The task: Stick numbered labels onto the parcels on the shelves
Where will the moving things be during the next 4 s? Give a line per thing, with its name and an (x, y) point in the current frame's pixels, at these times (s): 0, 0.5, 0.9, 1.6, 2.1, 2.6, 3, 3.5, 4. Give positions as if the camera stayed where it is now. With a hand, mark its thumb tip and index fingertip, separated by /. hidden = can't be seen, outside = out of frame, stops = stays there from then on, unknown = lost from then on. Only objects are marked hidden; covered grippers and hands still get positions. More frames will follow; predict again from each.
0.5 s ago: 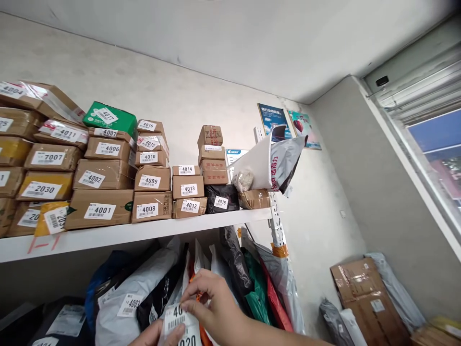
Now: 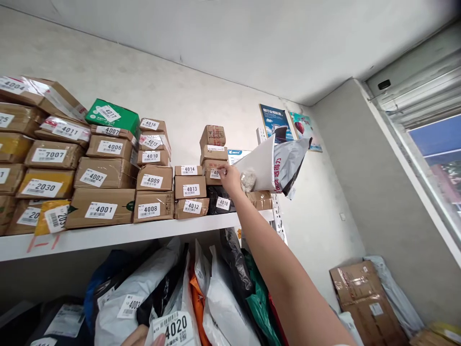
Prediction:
strip of numbered labels: (177, 339) (170, 341) (165, 342) (173, 313) (202, 268) (200, 260) (198, 260) (203, 264) (203, 266)
number label 4020: hidden hidden (181, 293) (162, 272) (215, 150) (219, 150) (214, 151) stops
right hand: (220, 171)/(218, 169) (184, 226)/(180, 216) (157, 314)/(175, 286) (170, 261)/(168, 265) (221, 148)/(224, 149) (218, 154)/(234, 139) (222, 153)/(229, 144) (194, 224)/(196, 220) (203, 218)/(204, 215)

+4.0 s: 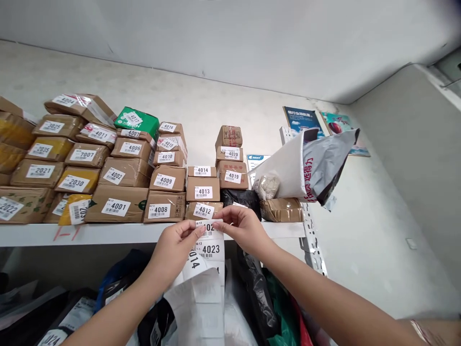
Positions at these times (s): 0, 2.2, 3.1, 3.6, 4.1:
strip of numbered labels: (207, 284) (199, 301) (308, 331) (282, 310) (292, 316)
number label 4016: hidden (207, 327) (317, 342) (280, 302) (285, 296)
number label 4017: hidden hidden outside (293, 341) (301, 328)
left hand: (209, 224)/(203, 237) (191, 272)/(175, 290) (281, 275)/(284, 280) (256, 250)/(260, 259) (270, 260)/(270, 261)
right hand: (211, 223)/(213, 220) (199, 273)/(196, 259) (293, 211)/(295, 207) (273, 272)/(267, 251) (271, 254)/(272, 259)

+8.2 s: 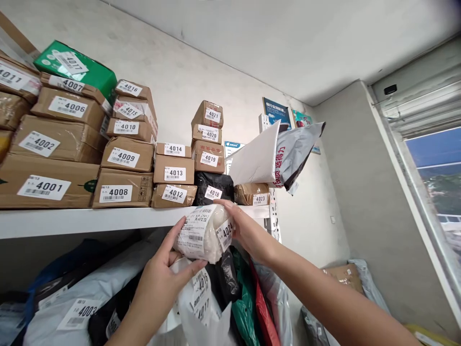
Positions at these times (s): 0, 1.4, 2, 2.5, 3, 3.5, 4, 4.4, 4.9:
strip of numbered labels: (200, 300) (214, 328) outside outside outside outside outside outside outside
round white wrapped parcel 4024: (204, 233) (243, 157) (238, 172) (243, 169) stops
number label 4016: (200, 283) (226, 335) outside outside outside outside outside (204, 292) (203, 294)
number label 4017: (203, 309) hidden hidden outside outside outside outside outside outside
left hand: (204, 251)/(180, 219) (218, 312)/(193, 251) unknown
right hand: (224, 203)/(210, 202) (243, 171)/(248, 148) (236, 163)/(245, 148) outside outside outside outside (206, 289)/(209, 280) outside

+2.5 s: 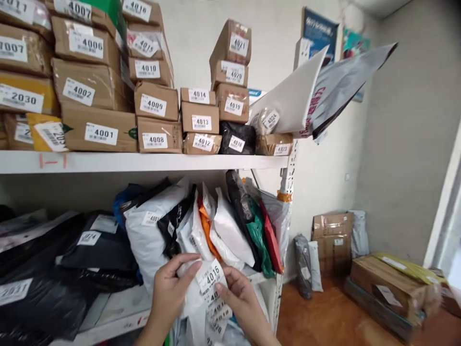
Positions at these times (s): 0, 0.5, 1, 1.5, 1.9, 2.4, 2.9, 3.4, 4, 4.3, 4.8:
strip of numbered labels: (214, 303) (204, 330) (219, 333) (239, 314) (231, 294) (231, 281) (258, 288) (247, 229) (233, 217) (234, 217) (234, 221)
number label 4016: (210, 276) (208, 298) (222, 309) (231, 280) (226, 218) stops
number label 4017: (215, 297) (205, 314) (219, 340) (234, 303) (224, 273) (223, 263) (266, 269) (256, 212) (233, 197) stops
left hand: (199, 262)/(198, 260) (200, 307)/(202, 312) (212, 306)/(205, 329) (233, 282)/(228, 293) (223, 285)/(216, 305) (224, 273)/(223, 281) (255, 274)/(253, 284) (237, 192)/(235, 187) (234, 192)/(232, 191) (235, 191)/(236, 190) (238, 191)/(234, 191)
right hand: (217, 285)/(214, 282) (212, 302)/(213, 299) (224, 305)/(222, 307) (236, 273)/(234, 275) (228, 216)/(229, 212) (232, 255)/(225, 246) (266, 271)/(265, 269) (261, 209)/(257, 209) (239, 191)/(237, 203) (239, 194)/(235, 201) (242, 197)/(240, 208)

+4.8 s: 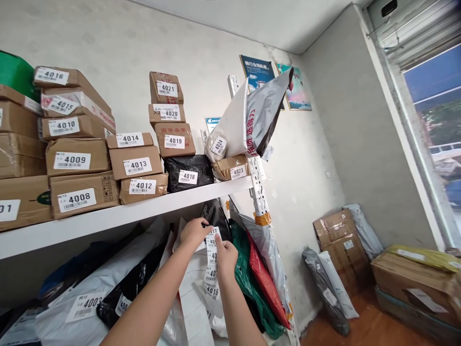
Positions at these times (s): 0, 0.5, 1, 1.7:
strip of numbered labels: (212, 267) (245, 308) (237, 312) (241, 317)
left hand: (211, 227)/(209, 226) (231, 244)/(229, 236) (242, 271)/(243, 261) (238, 266)/(240, 270)
right hand: (216, 233)/(217, 248) (251, 293)/(245, 296) (243, 276)/(239, 280) (244, 292)/(242, 302)

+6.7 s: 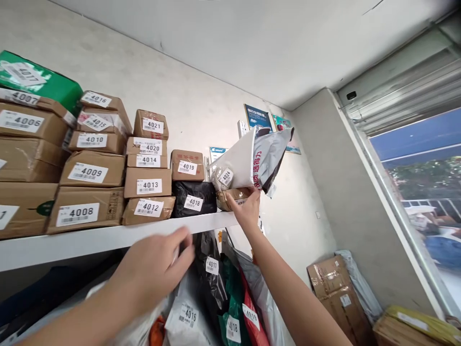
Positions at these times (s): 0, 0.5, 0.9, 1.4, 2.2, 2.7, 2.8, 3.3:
strip of numbered labels: (140, 327) (209, 267) (203, 271) (213, 276) (204, 281) (185, 325) (172, 334) (136, 234)
taped brown box 4023: (234, 199) (240, 199) (240, 200) (240, 200) (254, 206) (227, 236) (227, 241) (209, 122)
round white wrapped parcel 4024: (223, 177) (223, 177) (223, 177) (223, 176) (236, 178) (211, 189) (211, 191) (197, 79)
white and grey mailer bags: (256, 159) (257, 155) (252, 157) (254, 157) (257, 153) (250, 170) (251, 171) (253, 179)
left hand: (205, 233)/(196, 233) (232, 213)/(228, 191) (235, 212)/(229, 192) (240, 214)/(225, 189) (241, 219)/(236, 199) (208, 253)/(201, 232) (207, 256)/(199, 232) (202, 140)/(192, 110)
right hand: (228, 193)/(249, 186) (240, 172)/(270, 151) (246, 171)/(253, 159) (254, 166)/(259, 157) (258, 164)/(261, 156) (242, 190)/(250, 172) (242, 191)/(254, 170) (245, 192)/(260, 170)

